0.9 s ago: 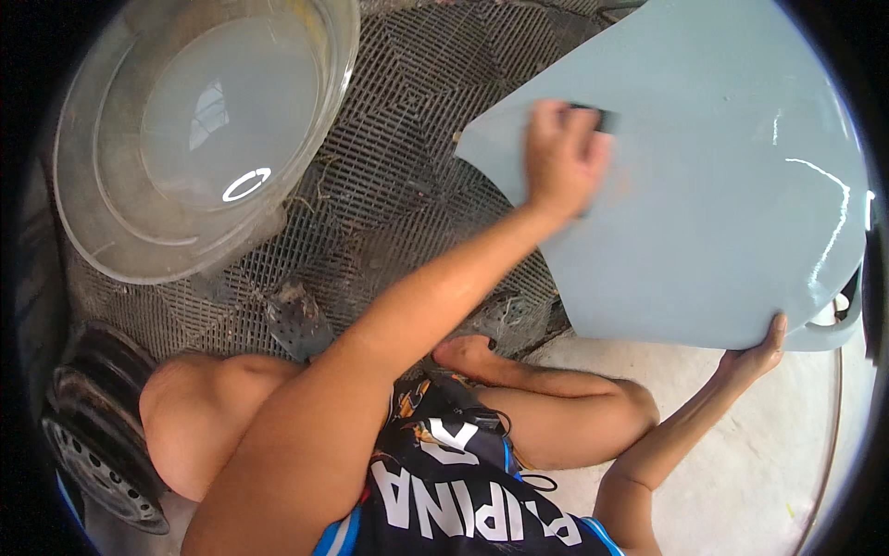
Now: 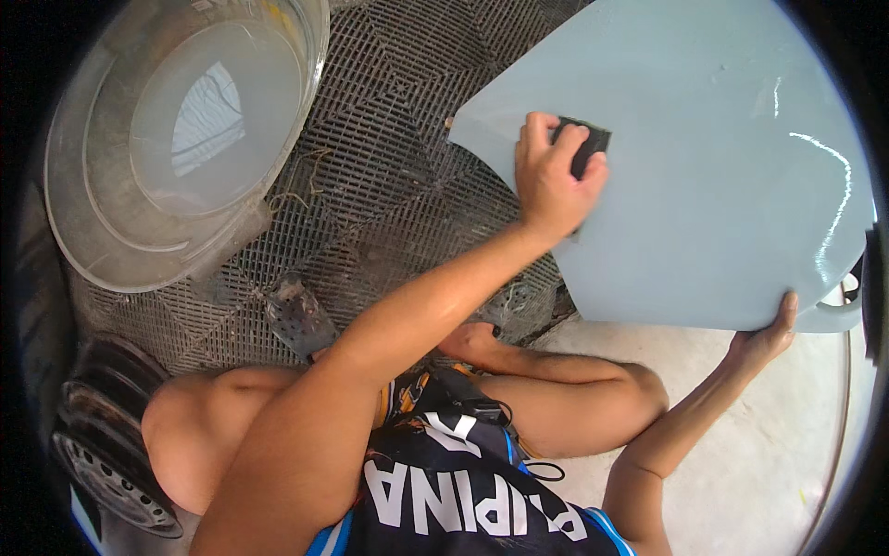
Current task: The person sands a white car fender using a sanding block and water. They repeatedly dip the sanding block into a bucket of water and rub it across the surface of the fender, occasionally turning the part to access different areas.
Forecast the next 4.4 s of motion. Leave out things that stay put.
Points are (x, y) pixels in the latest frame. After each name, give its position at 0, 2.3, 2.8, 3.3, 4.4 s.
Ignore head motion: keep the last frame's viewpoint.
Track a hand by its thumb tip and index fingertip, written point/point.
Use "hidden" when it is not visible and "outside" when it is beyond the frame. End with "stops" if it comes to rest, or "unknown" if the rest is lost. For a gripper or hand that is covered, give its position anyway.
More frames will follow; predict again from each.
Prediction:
black and yellow sanding block with sandpaper: (578, 156) outside (273, 58) (250, 93) (493, 105)

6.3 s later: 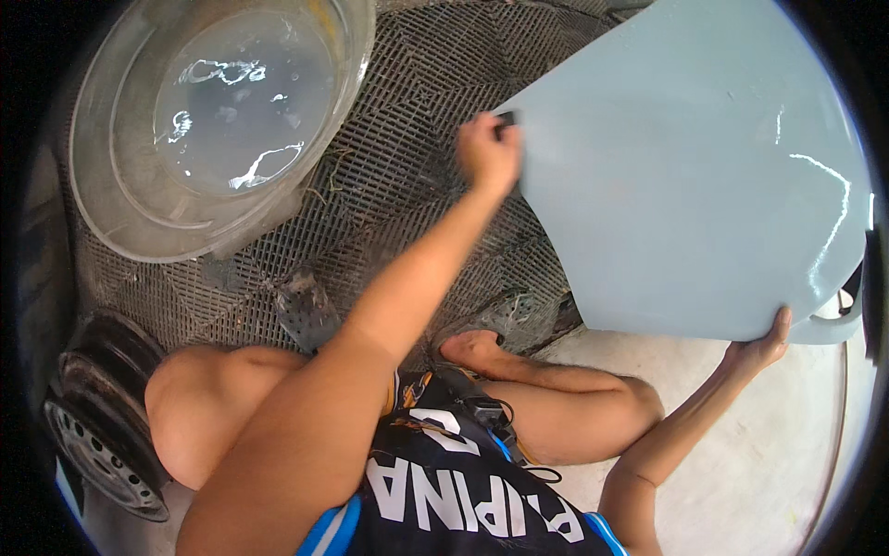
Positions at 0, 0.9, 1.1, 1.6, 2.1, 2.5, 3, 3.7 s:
black and yellow sanding block with sandpaper: (503, 132) (702, 93) (520, 92) (548, 152) (494, 144) (490, 135) (584, 222) (596, 202)
left hand: (542, 136)/(528, 127) (671, 118)/(676, 94) (569, 93)/(558, 77) (542, 152)/(529, 139) (534, 164)/(519, 155) (519, 156)/(505, 152) (570, 212)/(556, 192) (593, 205)/(578, 187)

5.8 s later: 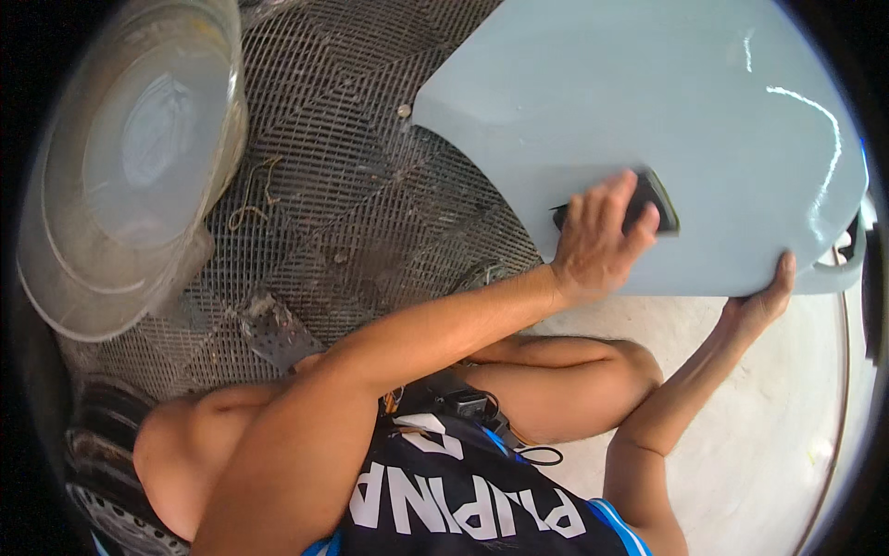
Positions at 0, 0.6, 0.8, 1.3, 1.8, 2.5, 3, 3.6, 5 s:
black and yellow sanding block with sandpaper: (631, 207) (445, 123) (498, 149) (502, 126) (470, 132) (422, 105) (564, 148) (511, 121) (565, 163)
left hand: (599, 172)/(590, 182) (473, 136)/(456, 131) (514, 162)/(496, 149) (518, 136)/(501, 129) (492, 147)/(477, 139) (450, 115)/(432, 113) (553, 149)/(541, 135) (506, 119)/(490, 107) (556, 163)/(539, 148)

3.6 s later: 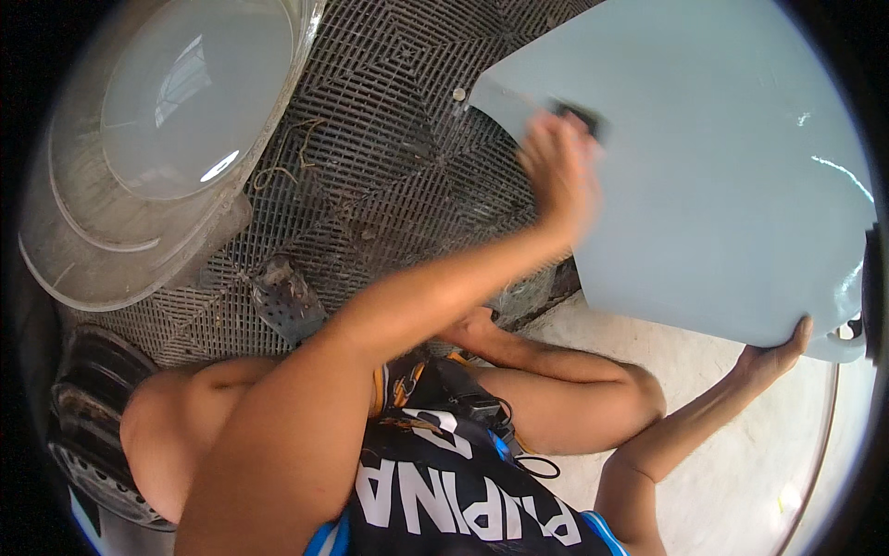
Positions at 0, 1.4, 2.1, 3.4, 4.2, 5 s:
black and yellow sanding block with sandpaper: (572, 128) (620, 183) (695, 210) (584, 247) (633, 165) (483, 107)
left hand: (569, 126)/(554, 110) (610, 181)/(598, 163) (677, 205)/(671, 178) (566, 203)/(556, 183) (651, 205)/(641, 181) (505, 107)/(486, 99)

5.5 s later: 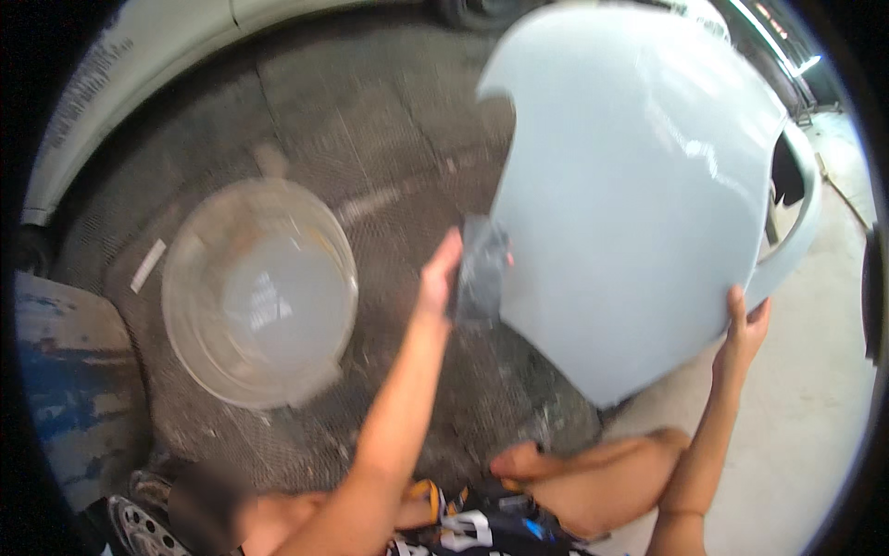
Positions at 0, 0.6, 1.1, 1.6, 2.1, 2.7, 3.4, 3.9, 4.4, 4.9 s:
black and yellow sanding block with sandpaper: (481, 271) (444, 169) (419, 197) (418, 237) (406, 308) (373, 249) (412, 288) (427, 277) (556, 287) (551, 328)
left hand: (454, 239)/(489, 232) (415, 89)/(478, 84) (387, 141)/(399, 110) (313, 211)/(323, 208) (268, 303)/(264, 315) (327, 228)/(329, 240) (383, 259)/(381, 281) (407, 324)/(434, 234) (531, 332)/(563, 254) (517, 360)/(555, 286)
right hand: (736, 287)/(750, 277) (749, 276)/(772, 277) (543, 309)/(600, 196) (437, 282)/(428, 210) (435, 340)/(415, 286) (405, 288)/(373, 249) (414, 306)/(394, 270) (421, 280)/(418, 251) (569, 293)/(552, 267) (542, 326)/(539, 293)

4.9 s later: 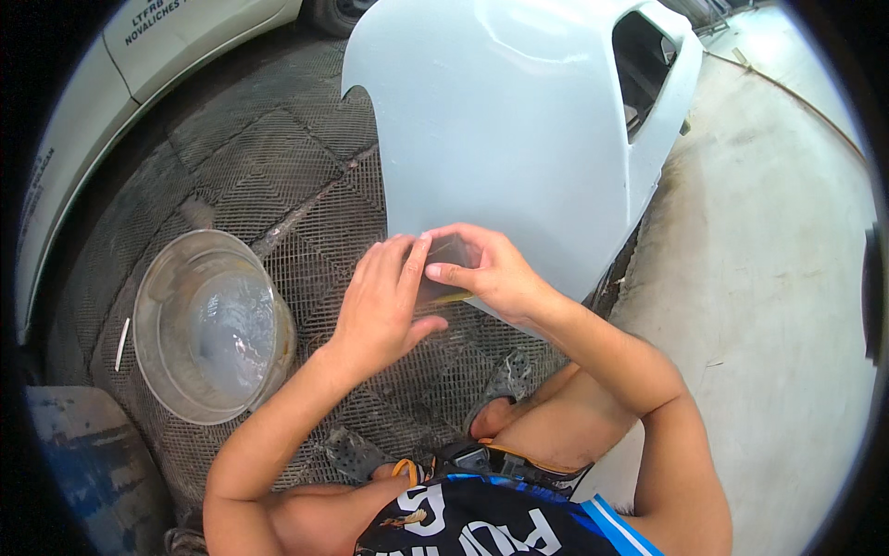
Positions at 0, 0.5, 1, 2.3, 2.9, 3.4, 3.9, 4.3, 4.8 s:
black and yellow sanding block with sandpaper: (442, 272) (433, 257) (402, 240) (348, 253) (409, 270) (364, 280) (405, 280) (376, 301) (380, 298)
left hand: (427, 314)/(426, 233) (424, 306)/(423, 218) (366, 269)/(372, 208) (351, 240)/(349, 211) (420, 273)/(396, 266) (366, 272)/(344, 271) (405, 282)/(382, 273) (398, 293)/(380, 292) (399, 289)/(383, 288)
right hand: (428, 272)/(421, 245) (434, 272)/(424, 223) (432, 272)/(431, 202) (450, 288)/(451, 301) (466, 271)/(459, 264) (454, 277)/(444, 268) stops

